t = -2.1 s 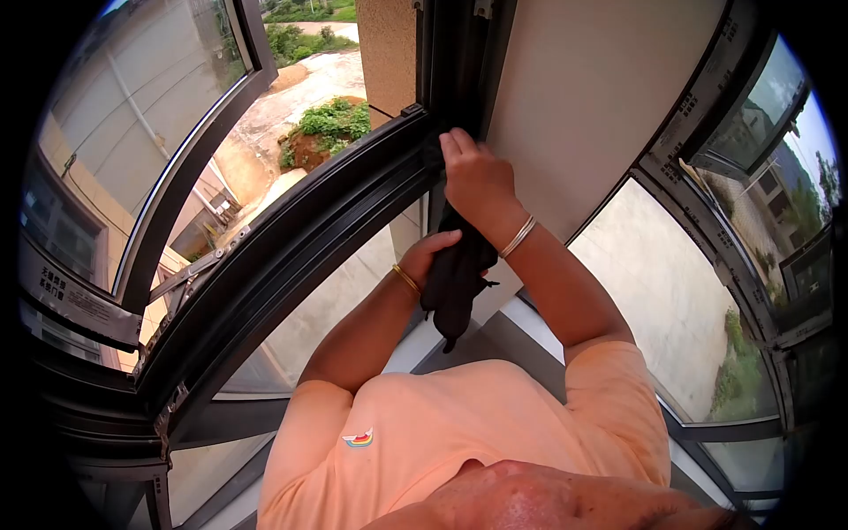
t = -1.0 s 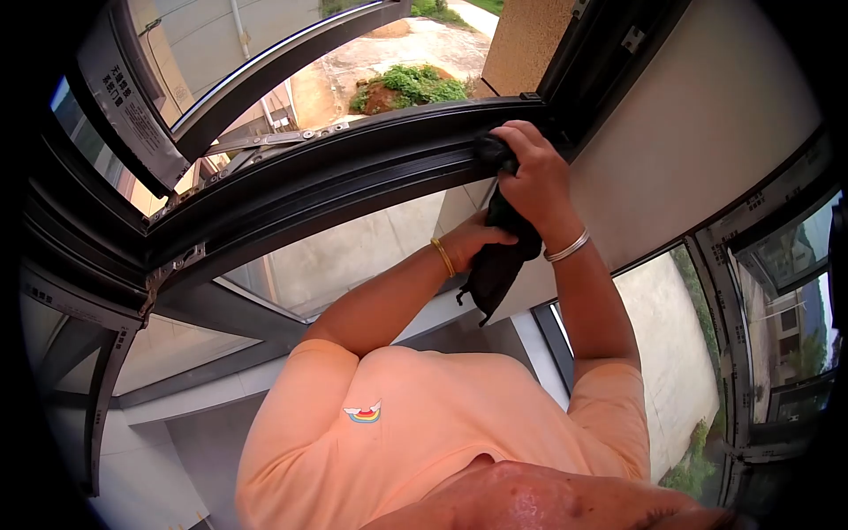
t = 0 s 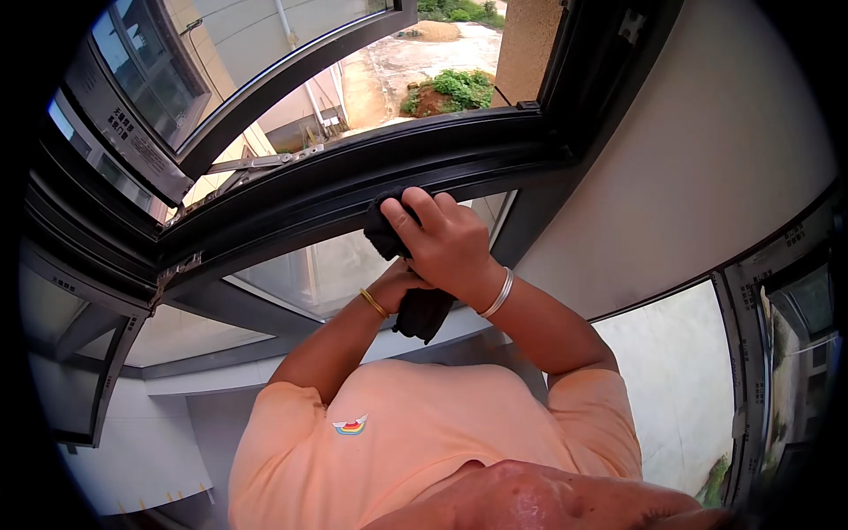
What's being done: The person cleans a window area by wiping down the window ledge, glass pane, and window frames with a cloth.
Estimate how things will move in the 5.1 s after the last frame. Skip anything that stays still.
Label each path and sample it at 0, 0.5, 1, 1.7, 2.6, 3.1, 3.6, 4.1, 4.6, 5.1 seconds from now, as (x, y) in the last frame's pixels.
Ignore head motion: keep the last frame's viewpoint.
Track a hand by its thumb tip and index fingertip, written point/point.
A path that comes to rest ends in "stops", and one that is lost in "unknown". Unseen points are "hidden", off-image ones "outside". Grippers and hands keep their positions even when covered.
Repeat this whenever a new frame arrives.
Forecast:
black and green cloth: (411, 272) (376, 283) (249, 367) (498, 275) (432, 275) (441, 296) (461, 282) (444, 277) (514, 264) (352, 221)
left hand: (442, 283)/(453, 254) (402, 301)/(417, 271) (250, 338)/(256, 309) (500, 291)/(510, 265) (442, 306)/(455, 276) (443, 324)/(457, 290) (462, 304)/(480, 271) (459, 296)/(470, 261) (514, 296)/(518, 259) (391, 272)/(387, 253)
right hand: (420, 233)/(397, 199) (370, 242)/(347, 212) (192, 304)/(179, 286) (509, 206)/(497, 174) (427, 251)/(438, 207) (434, 196)/(432, 189) (430, 183)/(426, 180) (383, 208)/(374, 193) (491, 173)/(486, 166) (272, 266)/(253, 249)

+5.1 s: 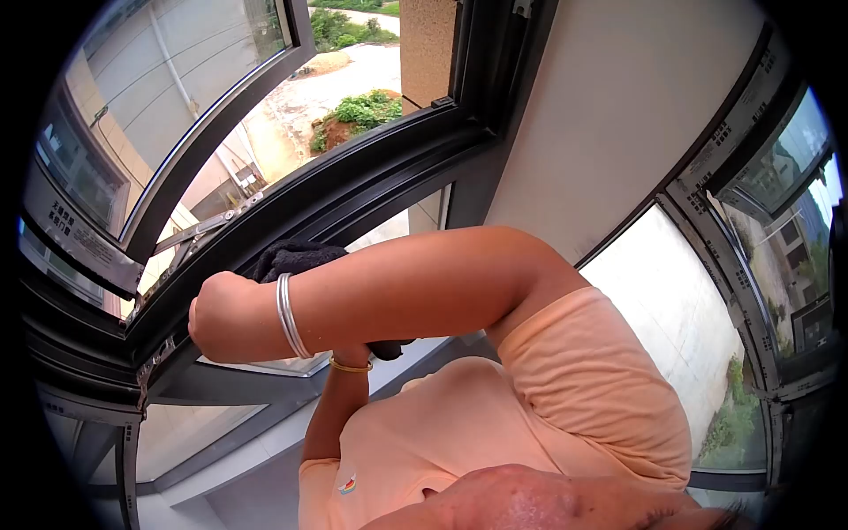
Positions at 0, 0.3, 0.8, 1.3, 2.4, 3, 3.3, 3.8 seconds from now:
black and green cloth: (307, 261) (367, 235) (516, 241) (487, 245) (466, 245) (488, 226) (470, 234) (460, 223)
left hand: (359, 299)/(348, 282) (399, 294)/(391, 277) (517, 250)/(515, 234) (486, 275)/(478, 258) (472, 276)/(456, 249) (499, 256)/(482, 233) (485, 267)/(470, 244) (484, 257)/(468, 232)
right hand: (246, 328)/(221, 317) (308, 292)/(277, 263) (489, 153)/(487, 143) (512, 187)/(527, 183) (504, 232)/(505, 219) (500, 176)/(512, 147) (470, 182)/(475, 151) (467, 173)/(466, 146)

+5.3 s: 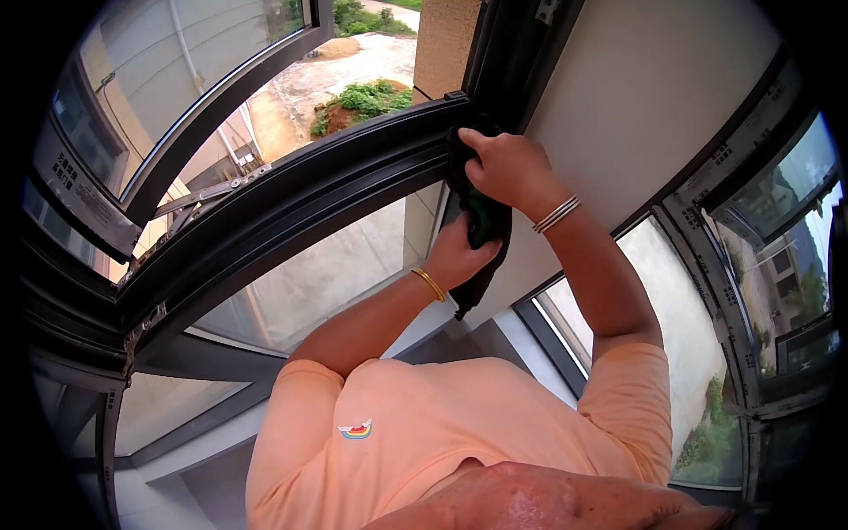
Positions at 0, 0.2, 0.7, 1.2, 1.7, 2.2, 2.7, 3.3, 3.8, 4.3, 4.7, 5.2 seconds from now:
black and green cloth: (485, 223) (501, 209) (487, 207) (451, 226) (470, 214) (456, 220) (274, 297) (216, 325) (204, 348) (201, 362) (188, 357) (199, 366)
left hand: (496, 242)/(482, 221) (516, 226)/(498, 210) (501, 229)/(482, 209) (488, 232)/(477, 212) (492, 243)/(478, 223) (476, 253)/(462, 229) (326, 305)/(316, 285) (279, 345)/(252, 319) (252, 358)/(228, 336) (235, 363)/(209, 344) (218, 365)/(200, 346) (231, 363)/(213, 344)
right hand: (473, 161)/(462, 134) (498, 141)/(492, 117) (491, 146)/(488, 118) (415, 182)/(399, 153) (457, 170)/(454, 133) (457, 166)/(428, 147) (233, 296)/(221, 272) (175, 284)/(173, 270) (146, 317)/(144, 304) (133, 351)/(131, 316) (136, 346)/(127, 319) (149, 351)/(126, 329)

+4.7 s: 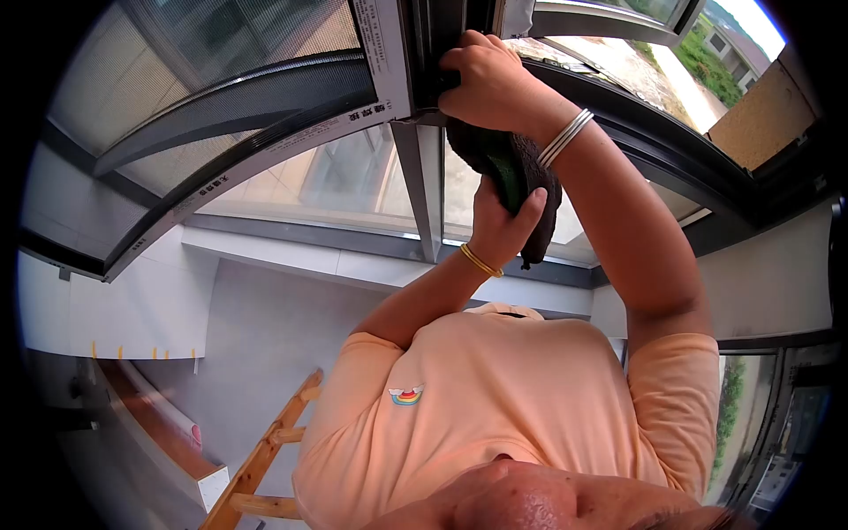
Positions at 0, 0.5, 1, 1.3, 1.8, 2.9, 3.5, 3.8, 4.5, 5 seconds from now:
black and green cloth: (507, 162) (516, 178) (527, 178) (539, 184) (541, 182) (505, 170) (487, 168) (481, 173) (499, 177) (595, 169)
left hand: (541, 194)/(524, 165) (549, 203)/(532, 174) (554, 206)/(542, 179) (557, 230)/(545, 199) (550, 234)/(534, 191) (534, 199)/(502, 167) (514, 195)/(484, 166) (511, 198)/(482, 171) (522, 216)/(501, 185) (580, 233)/(585, 206)
right hand: (448, 102)/(445, 75) (475, 119)/(454, 80) (493, 121)/(469, 87) (545, 139)/(525, 101) (559, 147)/(545, 108) (477, 121)/(458, 90) (462, 117)/(441, 94) (466, 124)/(446, 101) (504, 142)/(498, 108) (593, 177)/(622, 120)

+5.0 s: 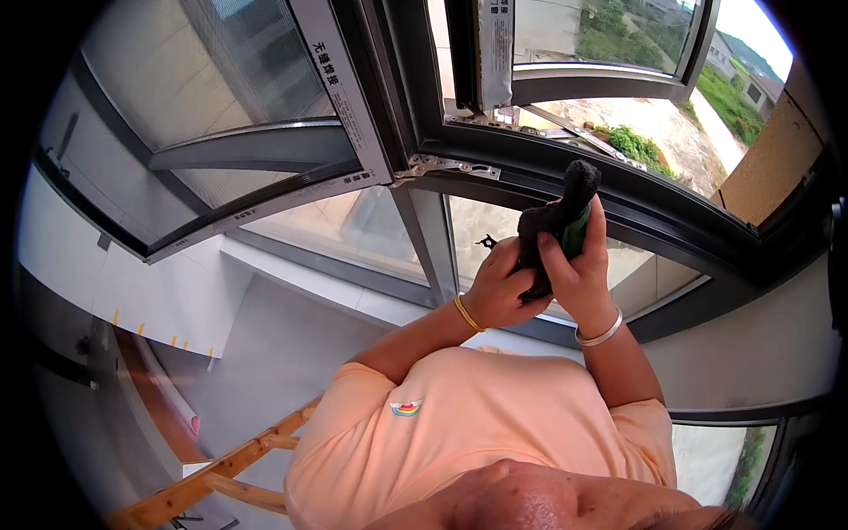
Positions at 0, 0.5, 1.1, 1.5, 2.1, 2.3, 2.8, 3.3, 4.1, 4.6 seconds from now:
black and green cloth: (554, 232) (557, 167) (547, 162) (558, 185) (530, 191) (534, 177) (546, 188) (646, 199) (590, 176) (584, 181)
left hand: (544, 293)/(544, 267) (508, 202)/(504, 179) (509, 205)/(507, 180) (508, 206)/(507, 180) (512, 209)/(504, 181) (511, 209)/(503, 180) (511, 209)/(503, 180) (510, 209)/(506, 181) (511, 213)/(500, 181) (510, 212)/(506, 185)
right hand: (544, 240)/(578, 183) (523, 105)/(529, 61) (467, 108)/(472, 103) (505, 128)/(517, 128) (450, 119)/(468, 121) (458, 121)/(475, 122) (482, 123)/(493, 126) (598, 140)/(591, 135) (515, 123)/(519, 123) (522, 125)/(506, 117)

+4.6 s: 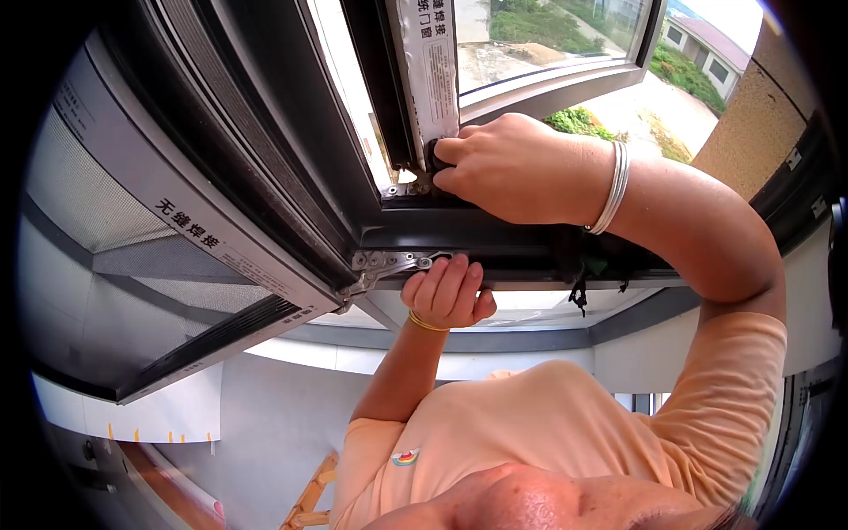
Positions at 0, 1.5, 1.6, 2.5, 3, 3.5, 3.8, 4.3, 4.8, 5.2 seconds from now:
black and green cloth: (570, 245) (607, 226) (611, 236) (613, 209) (622, 208) (698, 220) (674, 223) (659, 217) (681, 224) (725, 235)
left hand: (486, 296)/(474, 266) (492, 294)/(482, 264) (495, 294)/(485, 264) (499, 273)/(501, 250) (520, 229)/(488, 190) (519, 230)/(483, 191) (517, 232)/(479, 191) (514, 230)/(480, 192) stops
right hand: (481, 187)/(457, 178) (522, 148)/(523, 137) (512, 158)/(510, 142) (539, 174)/(535, 155) (558, 187)/(547, 170) (661, 183)/(655, 174) (621, 192)/(619, 177) (611, 189)/(613, 176) (639, 191)/(638, 178) (695, 204)/(691, 192)

